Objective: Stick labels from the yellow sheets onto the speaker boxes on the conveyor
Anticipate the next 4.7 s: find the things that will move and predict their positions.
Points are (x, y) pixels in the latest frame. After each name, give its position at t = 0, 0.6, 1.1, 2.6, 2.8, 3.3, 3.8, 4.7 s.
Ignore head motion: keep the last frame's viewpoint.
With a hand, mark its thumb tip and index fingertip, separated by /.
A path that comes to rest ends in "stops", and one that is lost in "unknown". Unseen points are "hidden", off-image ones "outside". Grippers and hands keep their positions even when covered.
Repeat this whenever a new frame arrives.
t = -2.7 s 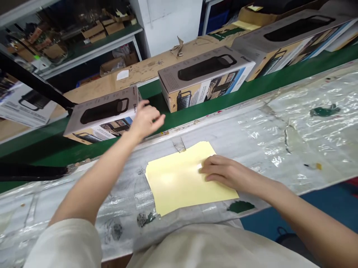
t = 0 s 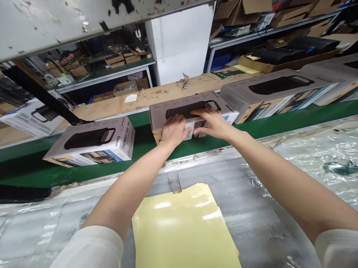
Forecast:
grey printed speaker box: (193, 115) (189, 117) (179, 125) (179, 125) (176, 124) (179, 123) (172, 124) (162, 126)
clear sticker label: hidden hidden hidden (168, 171) (144, 131) (136, 121) hidden hidden
left hand: (188, 128)/(185, 120) (183, 130)/(189, 121) (187, 172)/(194, 155) (164, 196)/(169, 193) (137, 134)/(131, 130) (143, 129)/(142, 119) (141, 129)/(138, 123) (173, 185)/(174, 169)
right hand: (192, 127)/(189, 114) (194, 120)/(193, 118) (195, 216)/(188, 218) (179, 169)/(182, 162) (145, 133)/(147, 124) (133, 121)/(131, 116) (137, 126)/(133, 130) (220, 226)/(212, 222)

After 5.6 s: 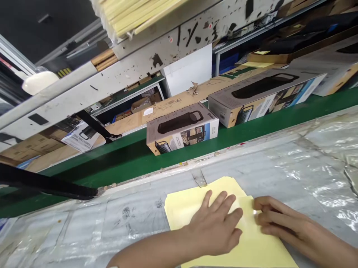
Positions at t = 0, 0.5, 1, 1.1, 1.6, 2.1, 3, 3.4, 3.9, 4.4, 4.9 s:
grey printed speaker box: (182, 128) (182, 128) (182, 135) (181, 135) (179, 135) (173, 135) (163, 137) stops
clear sticker label: hidden (245, 171) (169, 113) (166, 115) (166, 116) hidden hidden hidden hidden hidden hidden
left hand: (242, 231)/(240, 208) (183, 129)/(188, 124) (165, 118)/(166, 120) (164, 118)/(165, 120) (162, 120)/(163, 121) (165, 119)/(165, 121) (224, 237)/(231, 216) (206, 231)/(222, 215) (210, 242)/(220, 214) (216, 242)/(221, 213) (219, 247)/(220, 212)
right hand: (260, 222)/(262, 229) (237, 165)/(243, 168) (171, 117)/(173, 113) (167, 117)/(168, 112) (169, 116)/(164, 115) (169, 127)/(168, 124) (248, 203)/(236, 204) (225, 197)/(227, 208) (230, 197)/(225, 211) (232, 198)/(234, 214) (225, 202)/(231, 215)

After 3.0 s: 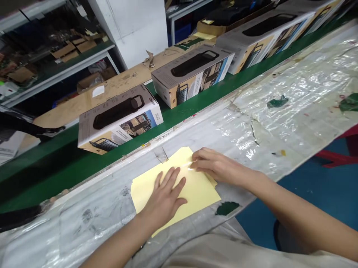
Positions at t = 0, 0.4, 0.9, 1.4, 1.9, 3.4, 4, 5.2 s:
grey printed speaker box: (120, 119) (120, 119) (120, 119) (120, 119) (120, 119) (104, 129) (98, 131) (51, 148)
left hand: (183, 198)/(187, 180) (170, 199)/(181, 182) (175, 205)/(180, 181) (177, 204)/(180, 180) (180, 207)/(179, 180) (126, 102)/(136, 101) (123, 104)/(134, 104) (143, 180)/(148, 172)
right hand: (198, 166)/(190, 169) (181, 167)/(184, 175) (185, 165)/(183, 177) (187, 165)/(189, 178) (182, 171)/(187, 179) (128, 105)/(133, 97) (128, 110)/(130, 111) (144, 154)/(137, 146)

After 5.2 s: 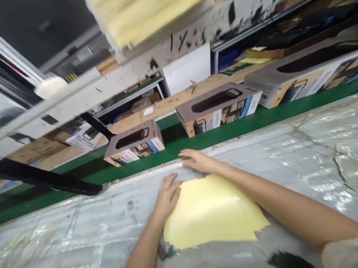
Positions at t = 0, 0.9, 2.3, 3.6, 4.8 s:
grey printed speaker box: (218, 108) (218, 108) (205, 110) (199, 115) (191, 119)
stack of yellow label sheets: (211, 211) (207, 203) stops
left hand: (178, 188)/(183, 183) (188, 197)/(188, 187) (202, 120)/(204, 111) (194, 124)/(200, 115) (197, 192)/(203, 193)
right hand: (183, 164)/(177, 156) (200, 217)/(197, 224) (218, 122)/(215, 120) (206, 112)/(204, 114) (215, 219)/(214, 227)

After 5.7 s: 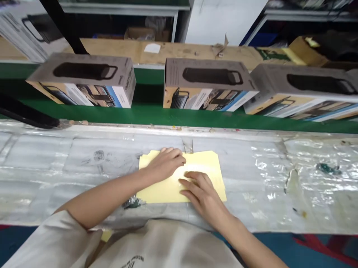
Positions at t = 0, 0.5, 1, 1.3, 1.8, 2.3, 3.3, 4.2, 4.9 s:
grey printed speaker box: (209, 85) (209, 85) (209, 85) (206, 84) (202, 86) (199, 86) (190, 82) (190, 83) (182, 86)
clear sticker label: hidden (186, 190) (199, 110) (163, 64) (155, 72) hidden hidden hidden hidden
left hand: (181, 164)/(182, 167) (179, 164)/(182, 167) (156, 84)/(150, 84) (171, 80)/(167, 73) (166, 81)/(163, 73) (162, 82)/(160, 73) (160, 78)/(148, 68) (191, 170)/(202, 165) (177, 48)/(179, 49)
right hand: (184, 190)/(179, 184) (189, 193)/(190, 201) (197, 105)/(201, 104) (162, 62)/(166, 58) (155, 70)/(154, 65) (158, 77)/(150, 80) (227, 178)/(218, 174) (200, 186)/(193, 190) unknown

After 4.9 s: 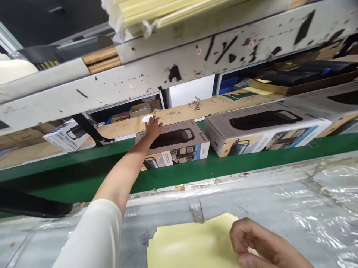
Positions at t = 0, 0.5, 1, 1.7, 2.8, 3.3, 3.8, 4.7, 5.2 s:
grey printed speaker box: (173, 144) (174, 157) (170, 157) (163, 159) (158, 165) (158, 165) (158, 165) (142, 160) (128, 159)
clear sticker label: hidden hidden hidden hidden hidden hidden hidden (217, 193) (161, 142)
left hand: (161, 124)/(163, 122) (161, 135)/(162, 139) (158, 136)/(160, 138) (163, 137)/(159, 135) outside/(226, 255) outside/(227, 257) outside/(227, 257) (180, 150)/(170, 140) (163, 151)/(155, 139)

